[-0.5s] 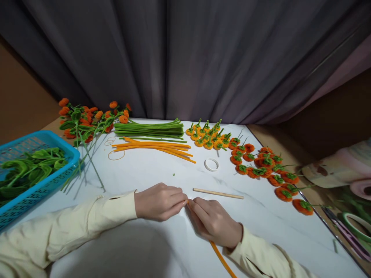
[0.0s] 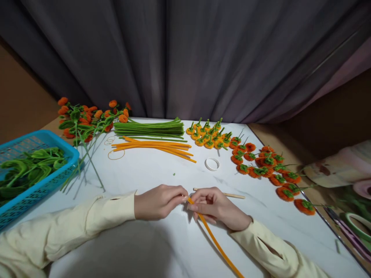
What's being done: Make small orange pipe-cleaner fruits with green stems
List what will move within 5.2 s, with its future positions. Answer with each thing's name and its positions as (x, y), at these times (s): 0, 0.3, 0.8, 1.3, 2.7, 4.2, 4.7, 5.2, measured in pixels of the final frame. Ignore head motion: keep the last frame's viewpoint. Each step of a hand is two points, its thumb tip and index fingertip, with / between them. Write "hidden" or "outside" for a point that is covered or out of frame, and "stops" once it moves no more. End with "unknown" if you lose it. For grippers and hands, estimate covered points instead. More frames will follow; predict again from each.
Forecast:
long joined orange pipe cleaner: (190, 201) (189, 205) (195, 206) (194, 204) (193, 205) stops
left hand: (185, 199)/(186, 204) (191, 201)/(186, 215) (192, 208)/(194, 218) (190, 209)/(195, 212) (188, 210)/(185, 220) (190, 208)/(194, 217) (189, 207)/(194, 214) (188, 208)/(189, 217)
right hand: (190, 207)/(190, 210) (185, 213)/(189, 215) (205, 204)/(200, 215) (207, 204)/(196, 210) (217, 218)/(200, 218) (211, 213)/(200, 216) (210, 211)/(197, 215) (212, 217)/(200, 220)

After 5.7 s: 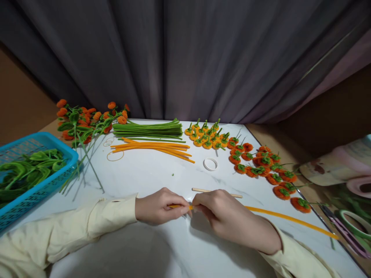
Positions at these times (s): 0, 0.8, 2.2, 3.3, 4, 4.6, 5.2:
long joined orange pipe cleaner: (191, 208) (190, 206) (191, 204) (186, 209) (186, 217) stops
left hand: (186, 210)/(191, 216) (186, 208)/(189, 215) (186, 202)/(191, 216) (187, 209)/(183, 221) (186, 217)/(178, 229) (187, 220)/(179, 234) (186, 221)/(180, 234)
right hand: (207, 211)/(195, 217) (206, 211)/(196, 218) (204, 205)/(199, 213) (202, 212)/(195, 219) (202, 224)/(191, 228) (194, 224)/(194, 234) (191, 223)/(191, 234)

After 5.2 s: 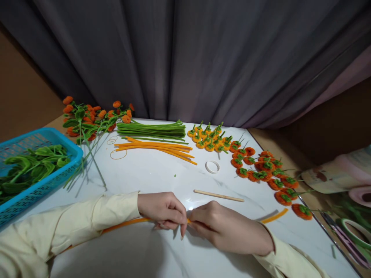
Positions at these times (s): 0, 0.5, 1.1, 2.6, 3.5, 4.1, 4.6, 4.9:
long joined orange pipe cleaner: (188, 221) (187, 221) (187, 218) (194, 213) (219, 268) (214, 268) stops
left hand: (188, 223)/(182, 235) (186, 225)/(184, 241) (185, 216)/(183, 233) (186, 231)/(191, 235) (126, 267)/(146, 228) (121, 240)/(136, 209) stops
right hand: (194, 224)/(193, 236) (196, 231)/(192, 239) (193, 222)/(192, 231) (218, 213)/(219, 226) outside/(214, 247) outside/(209, 253) outside/(215, 253) outside/(219, 254)

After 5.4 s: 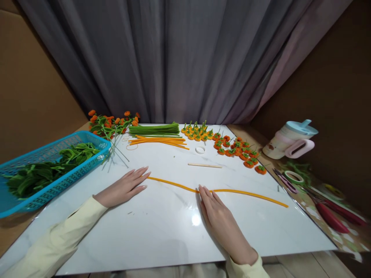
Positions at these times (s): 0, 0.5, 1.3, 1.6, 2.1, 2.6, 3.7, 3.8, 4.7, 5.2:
long joined orange pipe cleaner: (201, 192) (202, 194) (189, 175) (189, 177) (190, 179) (191, 179) (191, 182) (191, 182) (190, 184) (190, 188)
left hand: (144, 188)/(152, 173) (188, 204)/(191, 196) (184, 173)/(184, 178) (185, 174)/(184, 180) (187, 178)/(186, 180) (183, 177)/(189, 180) (188, 182)/(189, 184) (187, 181)/(186, 186) (189, 184)/(185, 190) (187, 187)/(189, 194)
right hand: (204, 205)/(198, 187) (207, 204)/(207, 182) (194, 173)/(190, 176) (193, 176)/(190, 178) (195, 178)/(191, 182) (193, 174)/(194, 186) (193, 180)/(192, 187) (192, 180)/(192, 186) (195, 184)/(193, 190) (191, 184)/(192, 195)

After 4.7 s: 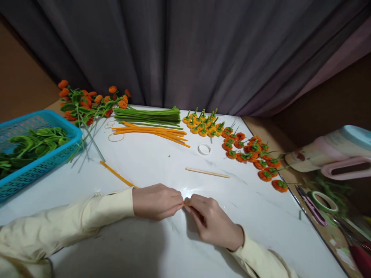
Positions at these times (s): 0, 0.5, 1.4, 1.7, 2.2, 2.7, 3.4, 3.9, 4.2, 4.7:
long joined orange pipe cleaner: (184, 204) (182, 210) stops
left hand: (182, 205)/(176, 210) (178, 210)/(180, 218) (176, 210)/(178, 219) (176, 210)/(178, 219) (177, 209)/(177, 218) (176, 211)/(176, 218) (177, 212)/(177, 218) (177, 212)/(176, 219) stops
right hand: (190, 209)/(186, 215) (184, 210)/(183, 222) (182, 213)/(180, 221) (181, 212)/(180, 220) (180, 210)/(181, 219) (181, 212)/(178, 222) (183, 210)/(179, 220) (182, 217)/(178, 221) (183, 215)/(178, 218) (184, 214)/(181, 222)

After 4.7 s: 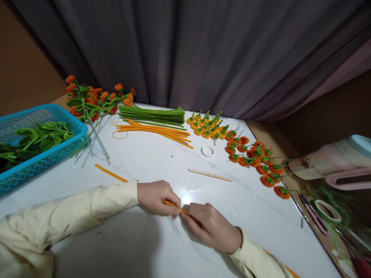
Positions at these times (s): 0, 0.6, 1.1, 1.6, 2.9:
right hand: (185, 216)/(182, 222) (185, 217)/(182, 224) (186, 215)/(181, 223) (187, 216)/(181, 221) (184, 214)/(191, 229)

